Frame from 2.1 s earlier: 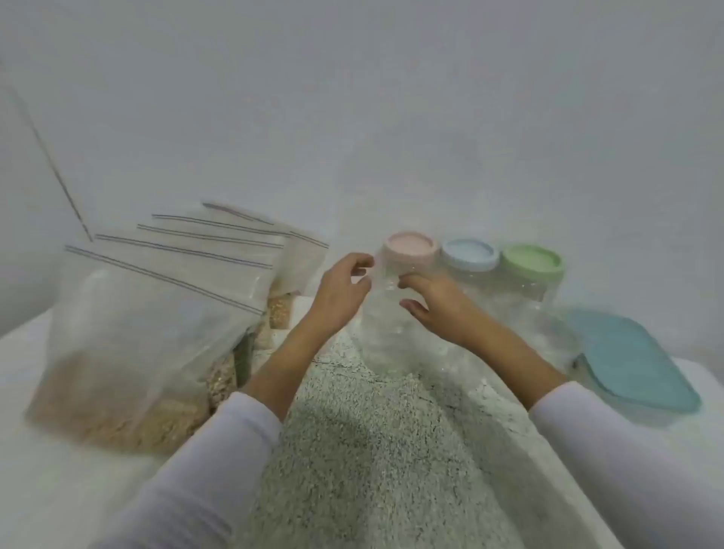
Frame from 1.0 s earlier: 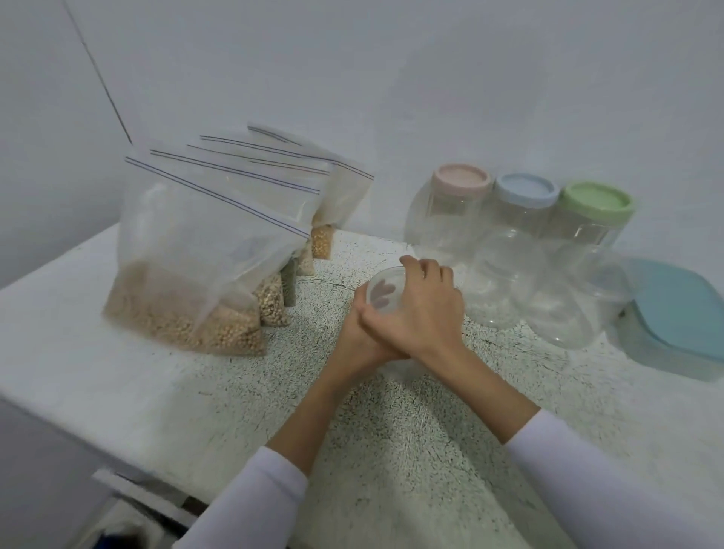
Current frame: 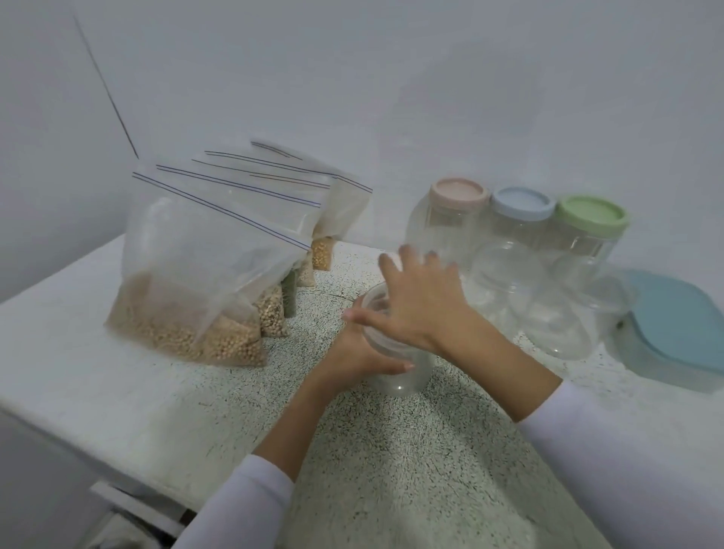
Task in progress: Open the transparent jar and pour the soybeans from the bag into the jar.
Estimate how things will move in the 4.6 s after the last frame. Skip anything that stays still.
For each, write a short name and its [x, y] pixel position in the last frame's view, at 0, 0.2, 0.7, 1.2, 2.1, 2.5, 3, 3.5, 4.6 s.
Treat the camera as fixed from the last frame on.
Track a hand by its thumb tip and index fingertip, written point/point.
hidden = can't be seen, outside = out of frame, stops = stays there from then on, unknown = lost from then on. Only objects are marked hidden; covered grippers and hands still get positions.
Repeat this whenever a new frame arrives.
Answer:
transparent plastic jar: [399, 355] [399, 354] [399, 354] [400, 340] [399, 359] stops
clear round jar lid: [398, 316] [398, 317] [400, 317] [537, 337] [473, 399] hidden hidden hidden hidden
zip bag of soybeans: [204, 275] [204, 275] [204, 275] [204, 275] [204, 275] [202, 286] [180, 281] [179, 292] [112, 277]
left hand: [415, 375]/[395, 302] [417, 375]/[390, 298] [417, 376]/[390, 301] [418, 374]/[388, 297] [237, 234]/[266, 268] [182, 205]/[203, 236] [160, 190]/[152, 217] [137, 212]/[136, 228] [44, 168]/[40, 170]
right hand: [342, 318]/[380, 265] [364, 337]/[367, 276] [374, 338]/[341, 289] [493, 351]/[521, 320] [351, 247]/[345, 227] [223, 210]/[234, 187] [158, 201]/[164, 202] [145, 217]/[144, 217] [50, 180]/[45, 179]

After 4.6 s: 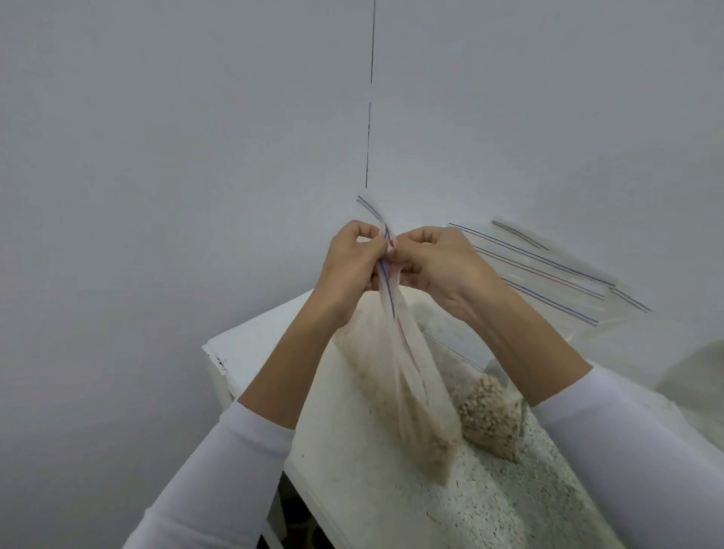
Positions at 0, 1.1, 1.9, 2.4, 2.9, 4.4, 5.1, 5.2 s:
zip bag of soybeans: [398, 351] [364, 368] [360, 357] [387, 351] [457, 400] [536, 380] [607, 260] [613, 265]
left hand: [383, 241]/[382, 244] [283, 303]/[274, 305] [345, 249]/[336, 226] [299, 243]/[316, 236] [356, 267]/[369, 270] [445, 210]/[451, 211] [423, 285]/[475, 257] [447, 289]/[482, 259]
right hand: [387, 254]/[390, 255] [430, 282]/[435, 284] [343, 400]/[343, 360] [478, 334]/[485, 334] [557, 317]/[577, 356] [492, 231]/[501, 237] [622, 61]/[625, 81] [622, 64]/[627, 84]

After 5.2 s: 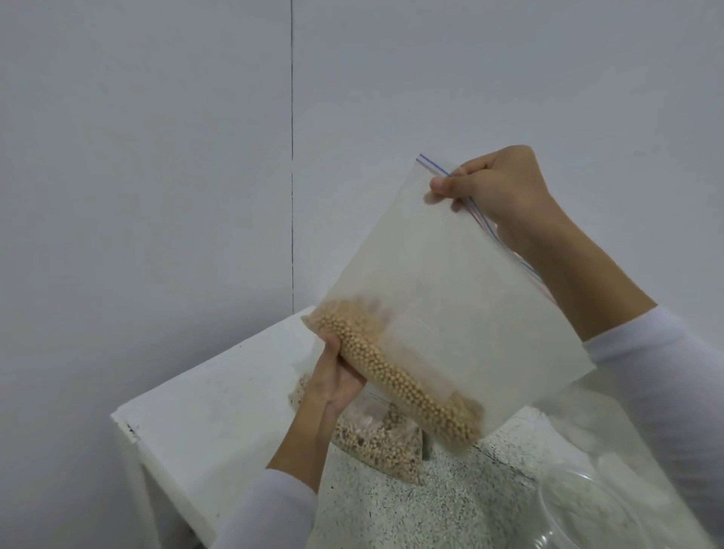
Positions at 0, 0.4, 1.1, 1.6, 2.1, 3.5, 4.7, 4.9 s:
zip bag of soybeans: [447, 311] [444, 305] [447, 295] [469, 309] [486, 338] [535, 390] [553, 392] [553, 392]
left hand: [336, 336]/[373, 310] [337, 289]/[353, 293] [339, 257]/[346, 259] [348, 240]/[362, 248] [365, 248]/[381, 257] [425, 261]/[451, 281] [459, 250]/[475, 261] [461, 247]/[470, 257]
right hand: [430, 184]/[436, 195] [448, 188]/[454, 202] [482, 185]/[484, 197] [539, 218]/[557, 224] [602, 261]/[602, 265] [678, 331]/[682, 330] [700, 343]/[714, 343] [701, 343]/[717, 344]

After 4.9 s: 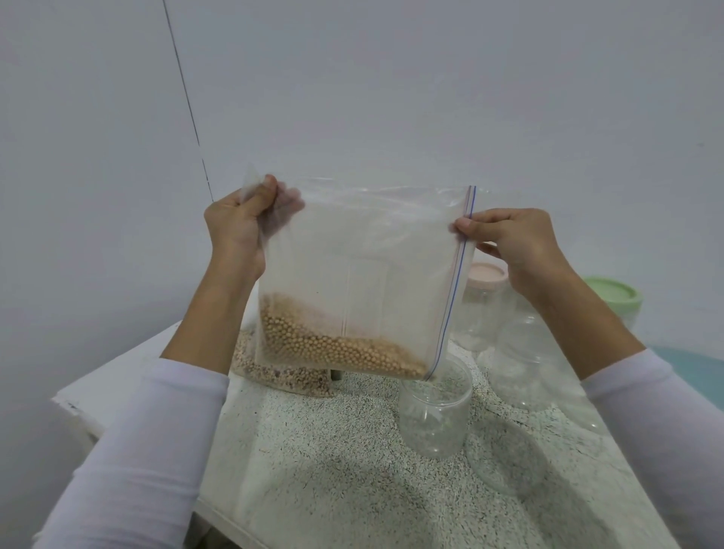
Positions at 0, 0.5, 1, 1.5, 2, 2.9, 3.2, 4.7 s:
zip bag of soybeans: [361, 281] [362, 282] [351, 281] [347, 278] [351, 275] [356, 278] [354, 280] [344, 279]
left hand: [276, 183]/[282, 189] [278, 181]/[282, 188] [275, 177]/[279, 185] [269, 169]/[273, 177] [284, 170]/[289, 180] [297, 172]/[301, 182] [296, 173]/[298, 183] [267, 173]/[271, 181]
right hand: [455, 226]/[458, 223] [458, 227]/[459, 226] [443, 223]/[446, 222] [439, 218]/[439, 218] [437, 216]/[438, 215] [438, 223]/[438, 224] [437, 228]/[438, 227] [430, 220]/[431, 222]

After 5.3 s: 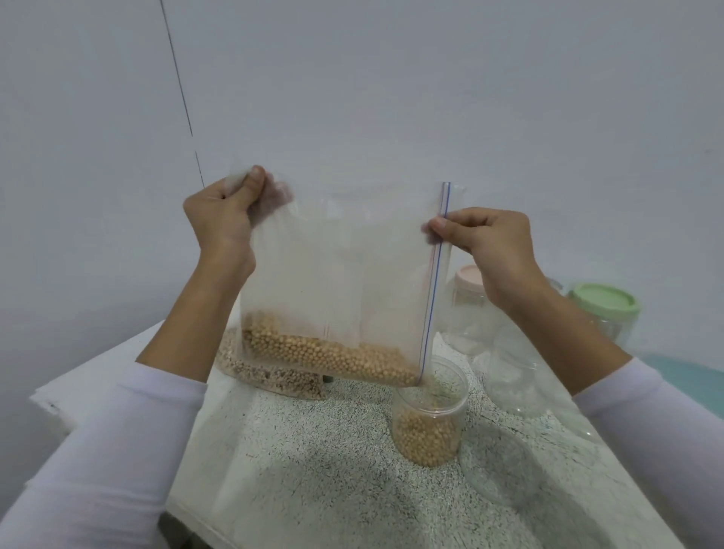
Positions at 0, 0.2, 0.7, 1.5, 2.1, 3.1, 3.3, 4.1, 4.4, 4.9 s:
left hand: [262, 173]/[267, 184] [264, 173]/[268, 182] [268, 179]/[273, 191] [266, 176]/[271, 185] [265, 174]/[272, 185] [268, 175]/[274, 181] [269, 169]/[276, 178] [267, 164]/[276, 176] [266, 164]/[277, 176] [263, 154]/[275, 168]
right hand: [431, 225]/[433, 225] [434, 222]/[436, 223] [430, 229]/[431, 229] [439, 225]/[439, 227] [433, 225]/[434, 226] [439, 222]/[440, 223] [440, 222]/[439, 223] [439, 222]/[440, 224] [447, 222]/[446, 223] [447, 218]/[445, 221]

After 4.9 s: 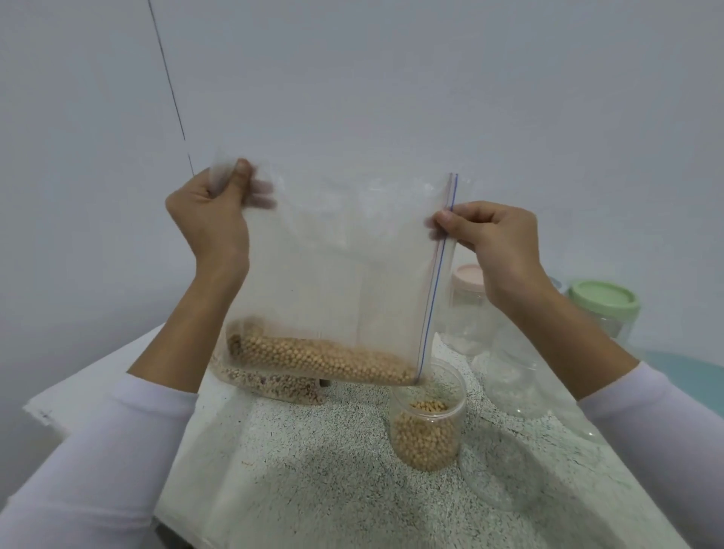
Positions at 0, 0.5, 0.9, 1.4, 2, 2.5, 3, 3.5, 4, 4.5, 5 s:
zip bag of soybeans: [334, 277] [333, 289] [332, 284] [334, 285] [338, 279] [332, 280] [325, 289] [326, 286] [333, 282] [337, 285] [344, 288]
left hand: [246, 159]/[258, 173] [251, 166]/[261, 178] [247, 165]/[256, 174] [258, 164]/[266, 175] [253, 166]/[261, 175] [251, 161]/[259, 172] [246, 163]/[255, 174] [236, 162]/[244, 172] [241, 158]/[250, 170] [259, 158]/[267, 168] [273, 163]/[280, 174]

